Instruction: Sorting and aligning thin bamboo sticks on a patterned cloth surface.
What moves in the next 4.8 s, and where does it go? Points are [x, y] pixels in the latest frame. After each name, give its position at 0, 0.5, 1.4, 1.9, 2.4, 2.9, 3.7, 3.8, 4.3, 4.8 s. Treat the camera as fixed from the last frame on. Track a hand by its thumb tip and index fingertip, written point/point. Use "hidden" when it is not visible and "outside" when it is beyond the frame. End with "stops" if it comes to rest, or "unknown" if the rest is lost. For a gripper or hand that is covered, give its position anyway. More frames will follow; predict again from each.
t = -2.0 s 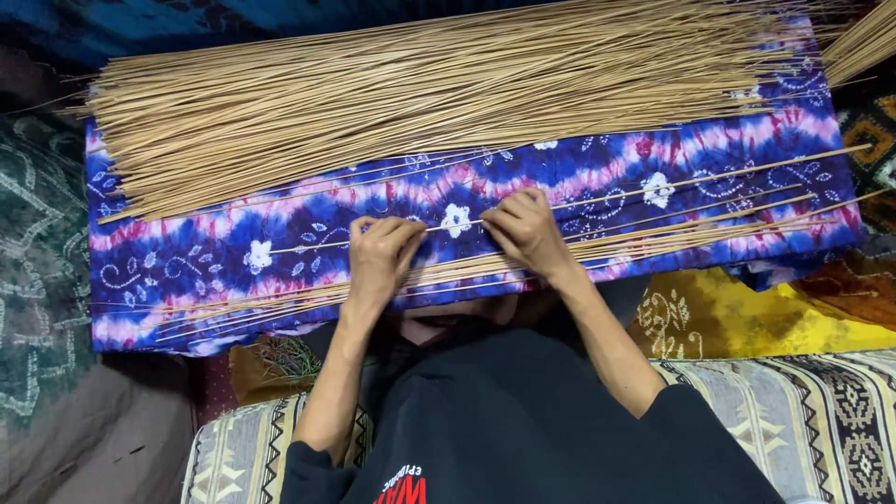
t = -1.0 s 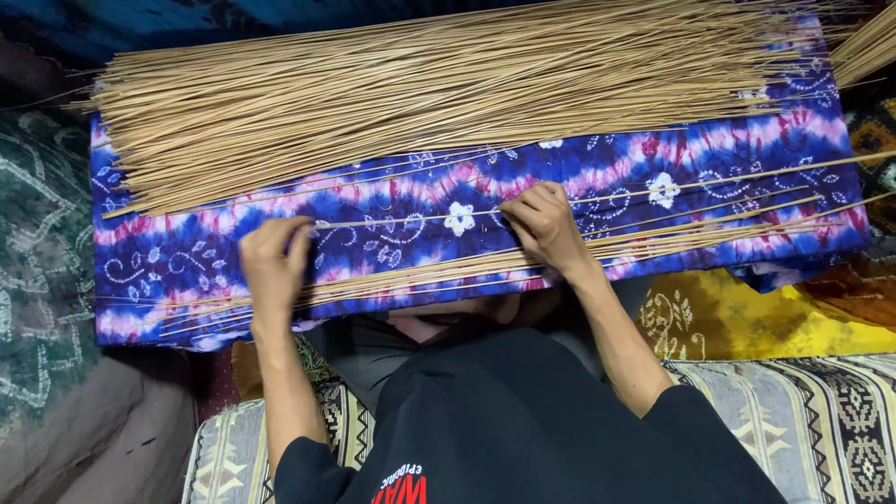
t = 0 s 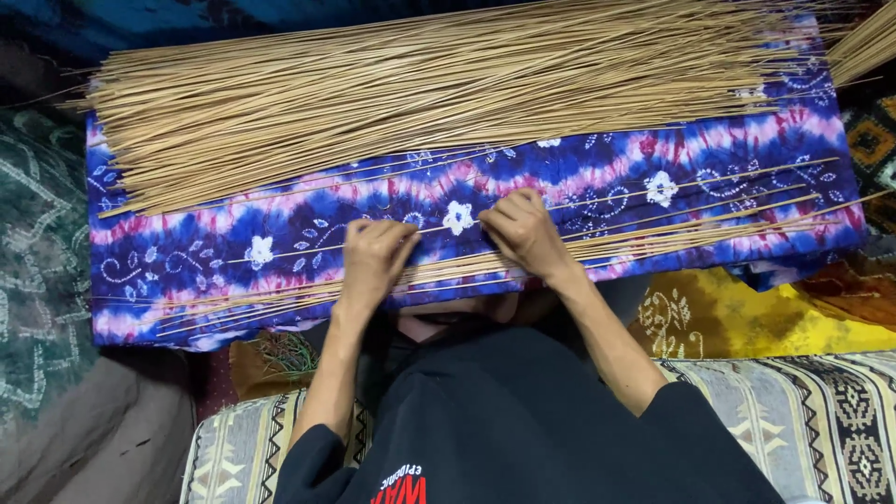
thin bamboo stick: [532, 211] [484, 222] [471, 227] [473, 228] [477, 226] [474, 224] [480, 223] stops
left hand: [417, 237]/[418, 236] [414, 241]/[416, 237] [457, 233]/[459, 230] [456, 234]/[460, 231] [455, 234]/[460, 231] [466, 226]/[469, 225] [468, 231]/[468, 224] [471, 230]/[469, 224] [458, 230]/[461, 224] [467, 231]/[463, 224]

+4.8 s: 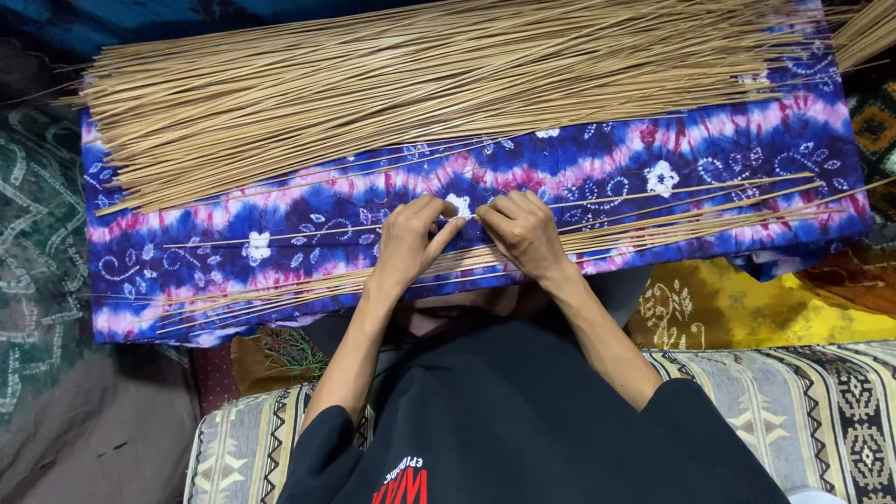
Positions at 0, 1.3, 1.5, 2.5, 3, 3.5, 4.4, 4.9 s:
thin bamboo stick: [482, 214] [340, 241] [332, 241] [381, 233] [459, 229] [502, 228] [499, 244] hidden
left hand: [463, 223]/[458, 217] [429, 229]/[433, 227] [450, 227]/[452, 223] [443, 227]/[444, 226] [449, 234]/[451, 234] [441, 241]/[442, 240] [294, 265]/[290, 267] [437, 268]/[438, 241]
right hand: [481, 214]/[481, 218] [522, 211]/[523, 210] [505, 214]/[508, 214] [540, 213]/[540, 209] [523, 225]/[522, 221] [515, 232]/[509, 229] [570, 224]/[565, 222] [485, 253]/[483, 250]

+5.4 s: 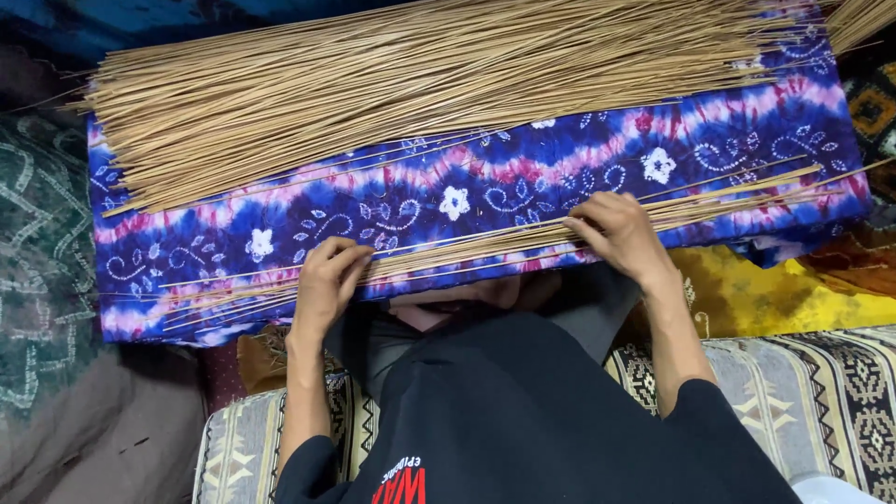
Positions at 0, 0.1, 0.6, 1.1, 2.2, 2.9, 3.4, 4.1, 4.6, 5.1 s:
thin bamboo stick: hidden hidden hidden hidden [457, 138] [445, 140] [444, 126] outside hidden hidden
thin bamboo stick: hidden hidden hidden hidden hidden hidden hidden hidden [448, 132] [405, 148]
left hand: [369, 258]/[374, 253] [359, 263]/[363, 258] [399, 282]/[391, 257] [393, 268]/[391, 259] [413, 162]/[415, 151] [416, 161]/[414, 158] [412, 131]/[417, 126] outside [287, 103]/[275, 91] [371, 193]/[330, 183]
right hand: [568, 224]/[570, 222] [581, 226]/[586, 221] [549, 252]/[557, 228] [532, 247]/[540, 243] [500, 138]/[499, 135] [493, 145]/[494, 141] [511, 130]/[511, 128] [422, 136]/[431, 123] [582, 118]/[591, 88] [551, 144]/[546, 138]

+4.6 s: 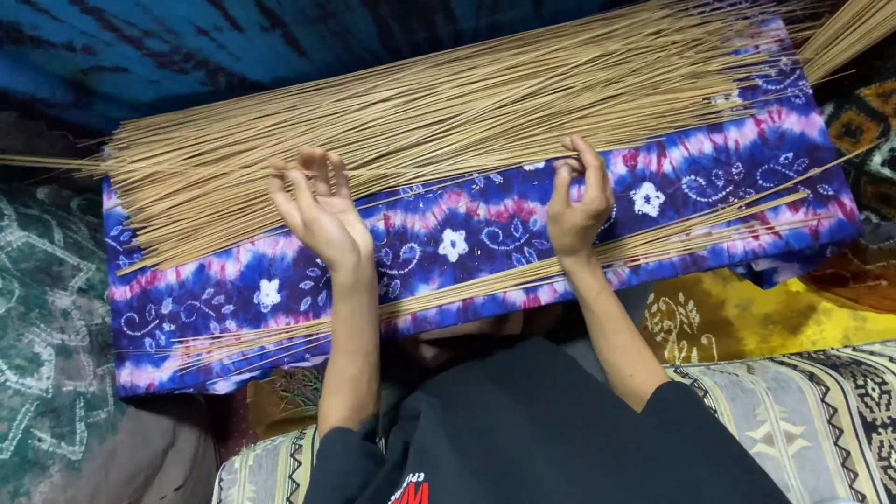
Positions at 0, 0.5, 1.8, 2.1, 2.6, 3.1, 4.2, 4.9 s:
thin bamboo stick: [441, 183] [402, 197] [394, 235] [399, 233] [398, 229] [409, 230] [417, 227] [420, 223]
left hand: [288, 172]/[277, 162] [371, 243]/[332, 237] [471, 215]/[473, 216] stops
right hand: [567, 165]/[573, 138] [541, 187]/[536, 181] [490, 213]/[493, 209] [500, 207]/[496, 206] [489, 212]/[488, 212] [509, 201]/[519, 215] [492, 210]/[492, 210] [497, 210]/[493, 208]

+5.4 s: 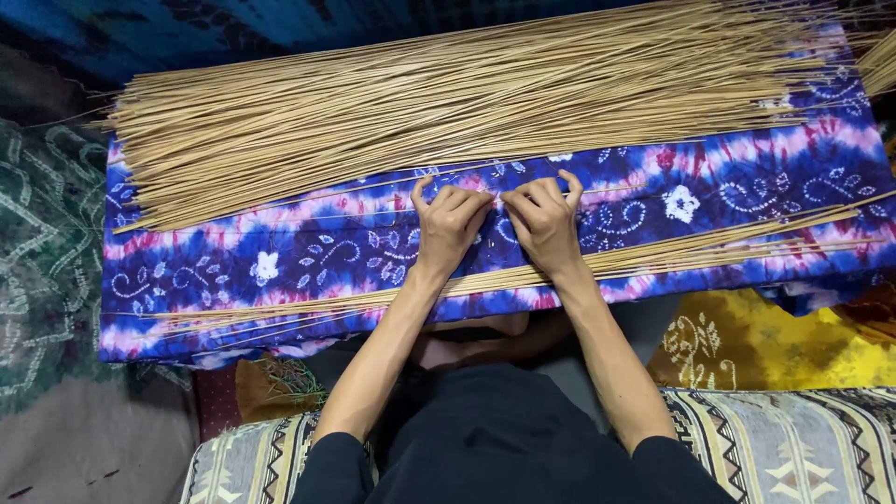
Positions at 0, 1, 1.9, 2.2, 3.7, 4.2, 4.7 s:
thin bamboo stick: [448, 206] [468, 202] [478, 200] [477, 200] [494, 196] stops
right hand: [506, 202]/[503, 200] [514, 198]/[510, 196] [515, 196]/[514, 195] [530, 186]/[534, 198] [519, 197]/[511, 196] [510, 202]/[506, 200] [511, 201]/[509, 199]

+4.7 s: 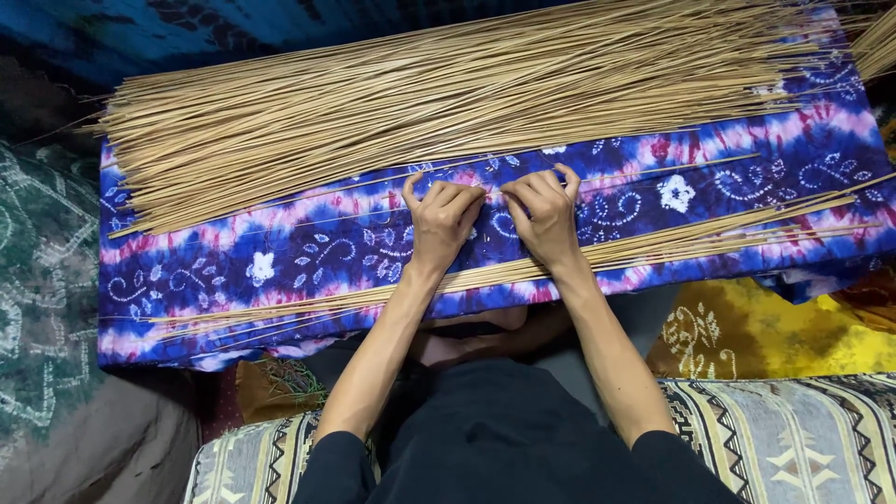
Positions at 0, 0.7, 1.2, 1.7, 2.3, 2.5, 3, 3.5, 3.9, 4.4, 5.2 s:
thin bamboo stick: [494, 192] [493, 192] [497, 193] [497, 198] [507, 195] [508, 198] [491, 204] [485, 204] [479, 187] [493, 192] [520, 186]
left hand: [480, 193]/[481, 194] [482, 194]/[483, 196] [480, 195]/[480, 195] [488, 198]/[488, 198] [355, 212]/[355, 212] [312, 201]/[311, 218] [471, 213]/[473, 206] [459, 209]/[459, 210] [453, 195]/[455, 192] [454, 200]/[457, 198] [444, 202]/[447, 198]
right hand: [505, 195]/[503, 193] [504, 196]/[501, 194] [505, 196]/[502, 194] [500, 199]/[498, 199] [502, 199]/[501, 199] [502, 199]/[500, 202] [496, 207]/[492, 204] [496, 207]/[491, 203] [474, 191]/[470, 185] [475, 200]/[470, 198] [481, 193]/[478, 192]

